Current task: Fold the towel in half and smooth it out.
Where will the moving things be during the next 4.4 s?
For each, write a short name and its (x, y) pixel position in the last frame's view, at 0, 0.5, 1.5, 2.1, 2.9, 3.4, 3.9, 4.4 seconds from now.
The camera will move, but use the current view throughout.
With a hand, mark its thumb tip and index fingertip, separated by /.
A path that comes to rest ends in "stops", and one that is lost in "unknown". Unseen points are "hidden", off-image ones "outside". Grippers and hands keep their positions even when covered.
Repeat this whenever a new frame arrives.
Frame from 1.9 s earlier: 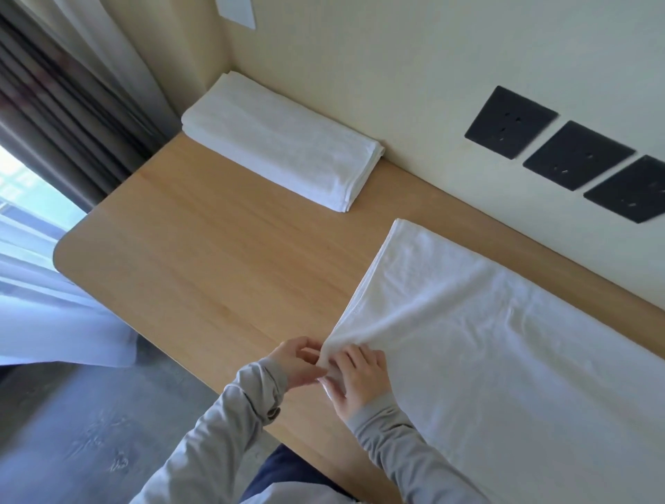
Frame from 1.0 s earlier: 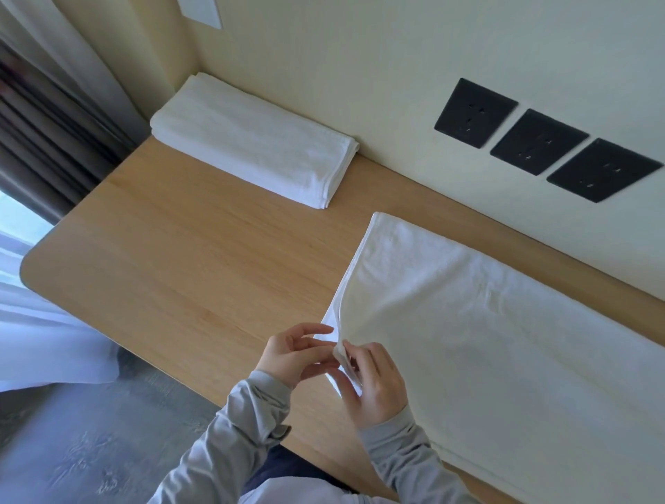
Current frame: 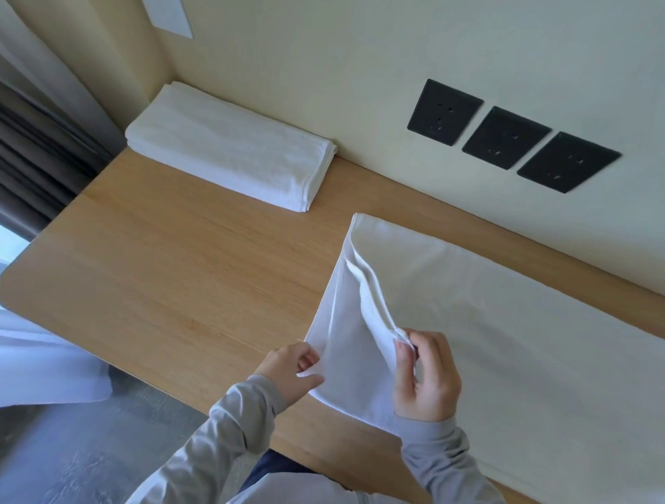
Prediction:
white towel with embossed lettering: (509, 364) (524, 379) (537, 392) (570, 352) (620, 333) outside hidden hidden
left hand: (322, 372)/(316, 364) (319, 368)/(314, 369) (350, 349)/(360, 342) (348, 234)/(361, 213) (404, 182)/(412, 167) unknown
right hand: (412, 338)/(402, 339) (442, 328)/(433, 322) (382, 360)/(381, 361) (507, 360)/(504, 358) outside unknown

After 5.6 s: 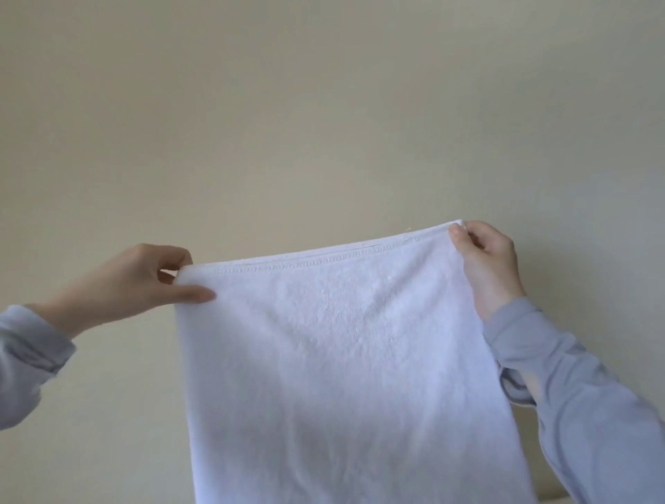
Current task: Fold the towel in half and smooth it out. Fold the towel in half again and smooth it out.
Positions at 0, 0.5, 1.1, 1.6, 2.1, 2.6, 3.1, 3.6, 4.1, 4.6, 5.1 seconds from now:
white towel with embossed lettering: (343, 385) (397, 395) (487, 379) outside outside outside outside outside outside outside outside
left hand: (211, 295)/(174, 286) (276, 276)/(272, 268) (434, 230)/(406, 231) (379, 461)/(358, 486) outside outside outside outside outside outside outside
right hand: (453, 225)/(460, 248) (536, 237)/(541, 254) (653, 187)/outside (479, 282)/(484, 295) outside outside outside outside outside outside outside

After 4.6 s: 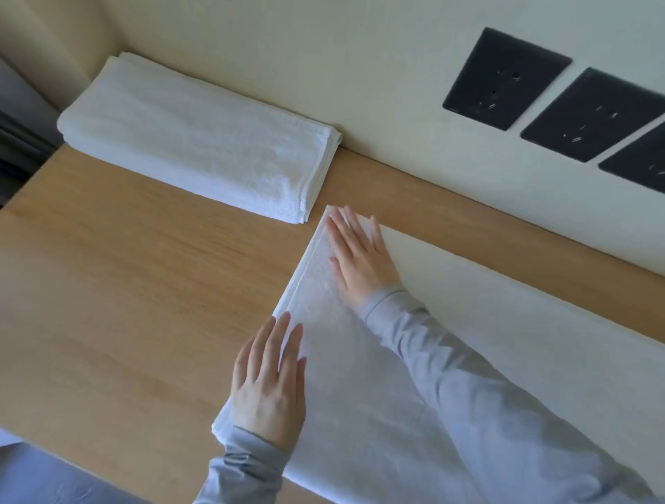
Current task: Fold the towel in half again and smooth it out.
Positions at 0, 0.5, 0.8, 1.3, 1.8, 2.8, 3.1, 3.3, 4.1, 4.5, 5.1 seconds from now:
left hand: (292, 355)/(294, 326) (311, 351)/(295, 312) (317, 355)/(292, 313) (374, 381)/(343, 335) (461, 412)/(432, 361) (475, 422)/(454, 368) (479, 428)/(457, 372) (483, 429)/(457, 372) (609, 488)/(561, 422) outside/(622, 462) outside/(622, 460)
right hand: (337, 253)/(334, 219) (449, 285)/(453, 254) (421, 318)/(432, 277) (552, 345)/(553, 310) (489, 426)/(488, 380) (507, 484)/(504, 431) outside outside outside outside outside

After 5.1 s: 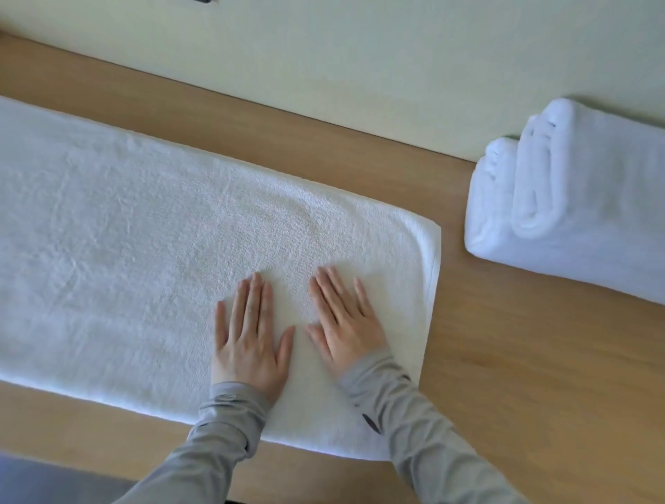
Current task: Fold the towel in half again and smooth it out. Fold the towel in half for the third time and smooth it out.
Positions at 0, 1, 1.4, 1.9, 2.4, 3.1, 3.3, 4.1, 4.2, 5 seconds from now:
white towel with embossed lettering: (187, 270) (187, 270) (195, 268) (204, 281) (211, 279) (183, 287) (142, 293) outside outside outside
left hand: (288, 322)/(261, 285) (289, 325)/(264, 284) (308, 421)/(260, 440) (368, 429)/(380, 461) (377, 435)/(379, 449) (314, 461)/(255, 467) outside/(196, 482) outside outside outside
right hand: (311, 319)/(316, 278) (426, 295)/(432, 255) (402, 219)/(408, 194) (395, 230)/(405, 204) (396, 223)/(403, 199) (392, 176)/(383, 164) (346, 128)/(328, 119) outside outside outside

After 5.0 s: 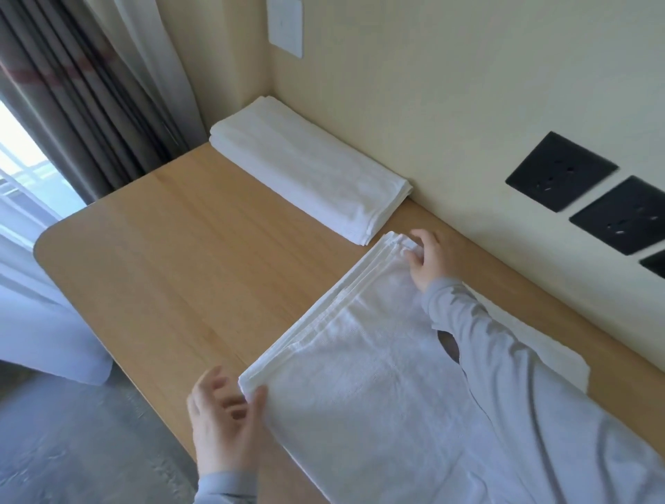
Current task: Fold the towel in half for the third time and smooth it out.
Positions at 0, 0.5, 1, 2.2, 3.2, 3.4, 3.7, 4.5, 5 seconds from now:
white towel with embossed lettering: (410, 385) (428, 370) (417, 367) (404, 366) (400, 374) stops
left hand: (262, 388)/(242, 371) (316, 350)/(287, 355) (298, 343)/(278, 368) (272, 347)/(249, 376) (332, 366)/(306, 333) (332, 364)/(306, 327) (329, 362)/(301, 330) (488, 484)/(431, 432) (446, 474)/(387, 427)
right hand: (410, 249)/(412, 235) (388, 263)/(372, 250) (382, 240)/(388, 244) (374, 239)/(381, 227) (356, 298)/(345, 270) (383, 262)/(373, 237) (345, 401)/(328, 353) (477, 438)/(453, 384) (508, 306)/(508, 280)

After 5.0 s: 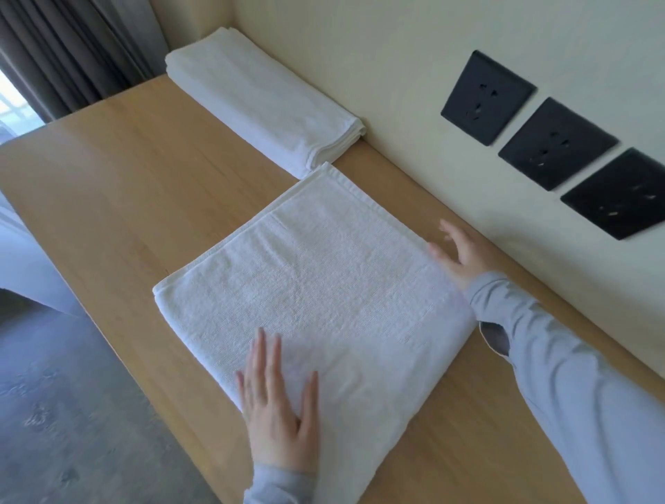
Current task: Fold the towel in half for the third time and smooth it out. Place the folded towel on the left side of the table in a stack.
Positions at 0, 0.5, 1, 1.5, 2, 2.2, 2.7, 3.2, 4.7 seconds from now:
white towel with embossed lettering: (322, 312) (318, 311) (369, 355) (425, 384) (413, 382) (413, 382) (421, 392) (472, 396) (459, 341)
left hand: (312, 368)/(275, 331) (223, 336)/(231, 374) (259, 293)/(230, 327) (373, 287)/(356, 253) (371, 370)/(382, 324) (361, 401)/(377, 349) (288, 416)/(319, 380) (381, 305)/(378, 274) (484, 331)/(490, 289)
right hand: (430, 243)/(438, 221) (377, 226)/(404, 214) (472, 311)/(521, 338) (533, 443)/(566, 455) (455, 448)/(477, 415) (432, 480)/(468, 436) outside outside (489, 338)/(497, 322)

